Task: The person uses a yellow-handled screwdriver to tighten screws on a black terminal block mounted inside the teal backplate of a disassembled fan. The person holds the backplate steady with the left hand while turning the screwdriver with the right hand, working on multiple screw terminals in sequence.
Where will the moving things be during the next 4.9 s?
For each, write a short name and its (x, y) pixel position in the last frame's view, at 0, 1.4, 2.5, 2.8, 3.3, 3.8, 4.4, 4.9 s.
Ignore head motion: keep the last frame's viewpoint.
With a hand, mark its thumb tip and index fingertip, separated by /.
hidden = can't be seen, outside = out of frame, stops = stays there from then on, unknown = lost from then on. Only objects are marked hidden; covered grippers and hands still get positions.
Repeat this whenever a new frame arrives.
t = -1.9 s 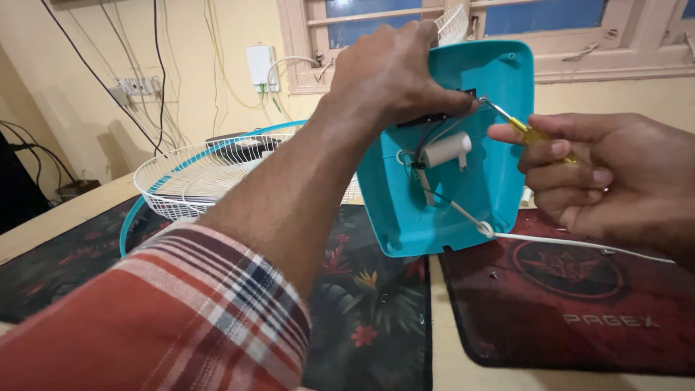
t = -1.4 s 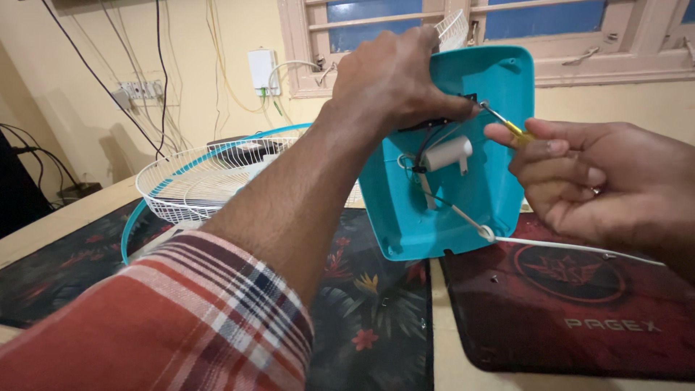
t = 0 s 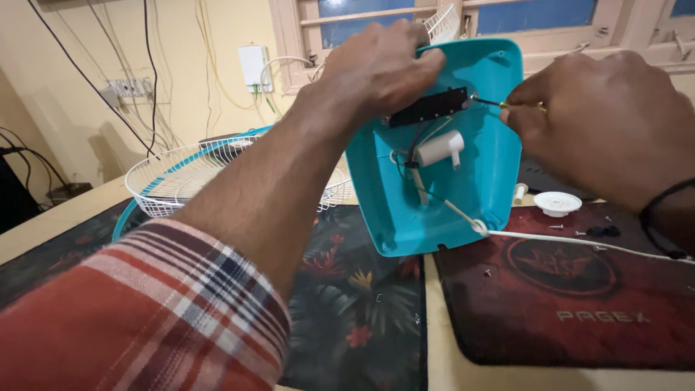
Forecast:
yellow-handled screwdriver: (521, 108) (504, 136) (498, 120) (497, 120) (521, 130) (531, 155) (521, 150) (521, 155)
left hand: (432, 55)/(416, 38) (444, 120)/(414, 55) (456, 116)/(415, 58) (453, 116)/(415, 54) (455, 116)/(415, 62) (462, 111)/(407, 68) (466, 113)/(409, 63) (468, 112)/(407, 65)
right hand: (509, 115)/(513, 107) (516, 137)/(479, 137) (508, 134)/(505, 160) (493, 129)/(498, 130) (517, 145)/(502, 144) (531, 135)/(497, 154) (521, 135)/(484, 152) (521, 136)/(488, 153)

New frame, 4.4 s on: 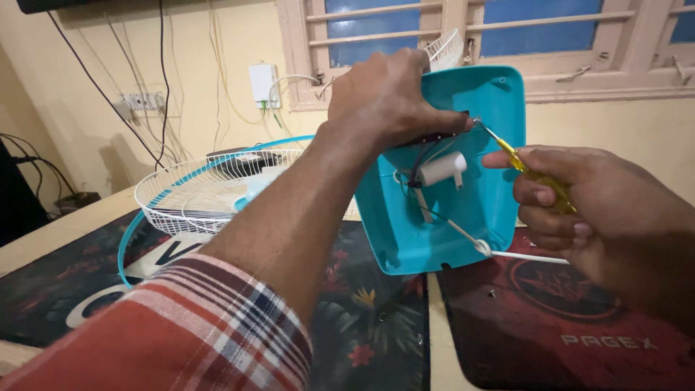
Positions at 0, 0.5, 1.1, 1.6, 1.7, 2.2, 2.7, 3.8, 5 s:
yellow-handled screwdriver: (528, 171) (529, 176) (529, 172) (526, 174) (526, 174) (527, 174) (525, 173) (526, 172) (529, 147)
right hand: (528, 157)/(491, 171) (528, 158)/(494, 173) (531, 154)/(502, 169) (526, 156)/(490, 170) (528, 156)/(491, 169) (527, 154)/(490, 167) (526, 157)/(492, 168) (523, 157)/(494, 165) (518, 163)/(519, 141)

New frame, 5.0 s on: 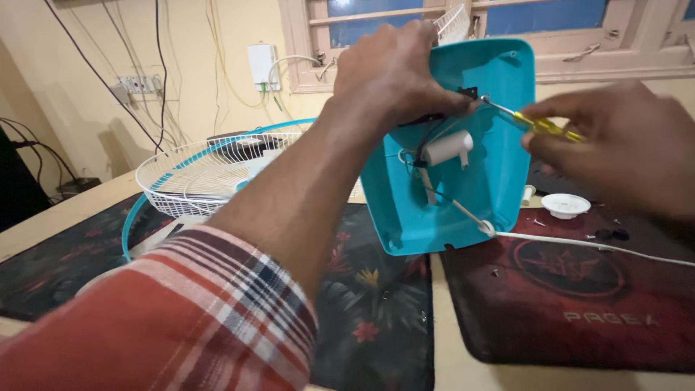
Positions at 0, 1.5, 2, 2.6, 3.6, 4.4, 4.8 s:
yellow-handled screwdriver: (538, 124) (535, 134) (528, 139) (529, 134) (519, 107) (539, 137) (532, 130)
right hand: (526, 140)/(527, 119) (547, 130)/(510, 132) (541, 132)/(504, 142) (542, 126)/(504, 137) (529, 106)/(527, 101) (546, 106)/(520, 122) (544, 134)/(508, 125)

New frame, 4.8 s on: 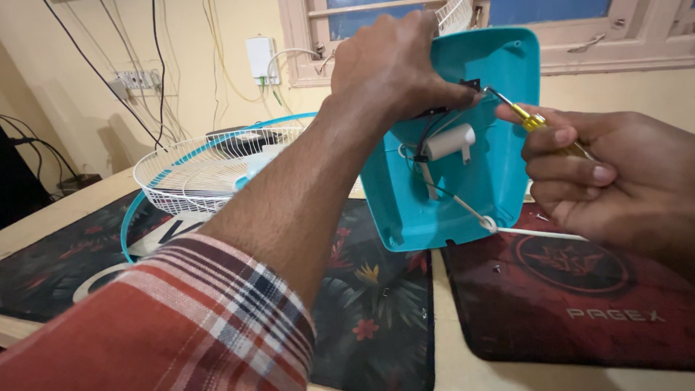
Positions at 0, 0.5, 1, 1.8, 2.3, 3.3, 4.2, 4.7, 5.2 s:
yellow-handled screwdriver: (535, 123) (535, 127) (533, 129) (536, 110) (625, 135) (599, 254) (564, 244) (573, 244) (573, 244)
left hand: (472, 105)/(424, 47) (468, 107)/(423, 49) (472, 106)/(424, 44) (473, 106)/(422, 49) (474, 105)/(424, 52) (475, 106)/(433, 30) (474, 105)/(435, 28) (470, 103)/(430, 39) (466, 89)/(429, 39)
right hand: (547, 126)/(510, 118) (545, 118)/(508, 124) (541, 116)/(503, 124) (519, 124)/(523, 103) (625, 128)/(609, 121) (597, 250)/(590, 247) (575, 243)/(563, 217) (538, 84)/(528, 115) (487, 72)/(484, 112)

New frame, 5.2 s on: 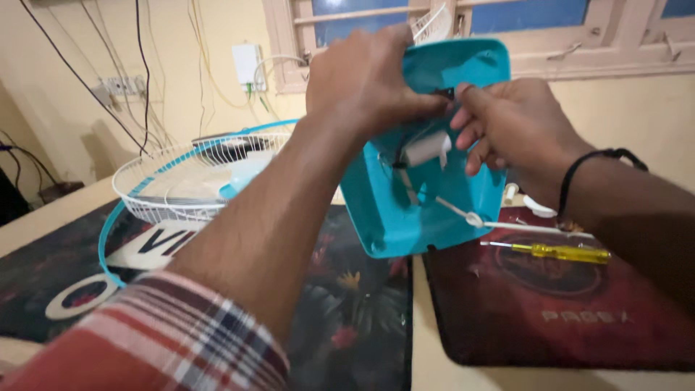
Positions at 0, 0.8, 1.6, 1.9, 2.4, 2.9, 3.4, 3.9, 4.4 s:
small silver screw: (459, 97) (454, 101) (491, 127) (540, 147) (531, 190) (523, 225) stops
left hand: (443, 104)/(407, 54) (450, 113)/(407, 52) (449, 117)/(405, 48) (451, 114)/(407, 50) (456, 118)/(407, 57) (456, 117)/(412, 44) (457, 117)/(410, 52) (453, 94)/(410, 37) (404, 49)/(402, 38)
right hand: (462, 88)/(461, 126) (459, 98)/(464, 123) (500, 133)/(494, 140) (544, 156)/(535, 165) (546, 225)/(546, 219) (536, 238)/(539, 234) (549, 213)/(551, 214) (507, 162)/(500, 161) (554, 179)/(557, 174)

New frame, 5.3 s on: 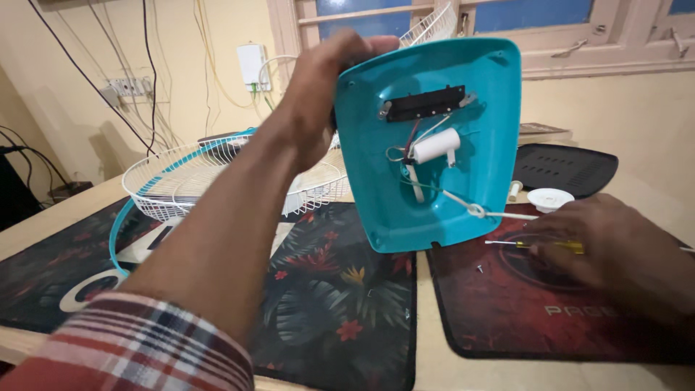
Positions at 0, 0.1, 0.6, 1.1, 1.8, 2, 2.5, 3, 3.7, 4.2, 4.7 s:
yellow-handled screwdriver: (546, 245) (544, 244) (523, 199) (476, 152) (438, 153) (434, 153) (443, 151) (440, 155) (449, 160) (453, 157) (429, 150)
left hand: (363, 46)/(397, 42) (362, 62)/(387, 40) (381, 132)/(376, 47) (411, 162)/(402, 145) (397, 138)/(396, 144) (401, 134)/(395, 135) (405, 133)/(399, 136) (405, 135)/(395, 140) (409, 140)/(397, 144) (409, 142)/(395, 146) (400, 127)/(390, 151)
right hand: (535, 254)/(519, 236) (546, 257)/(532, 244) (531, 173)/(519, 188) (474, 171)/(455, 140) (448, 155)/(422, 166) (450, 159)/(429, 161) (441, 177)/(435, 161) (445, 175)/(429, 161) (454, 168)/(444, 160) (454, 161)/(437, 154) (441, 151)/(424, 155)

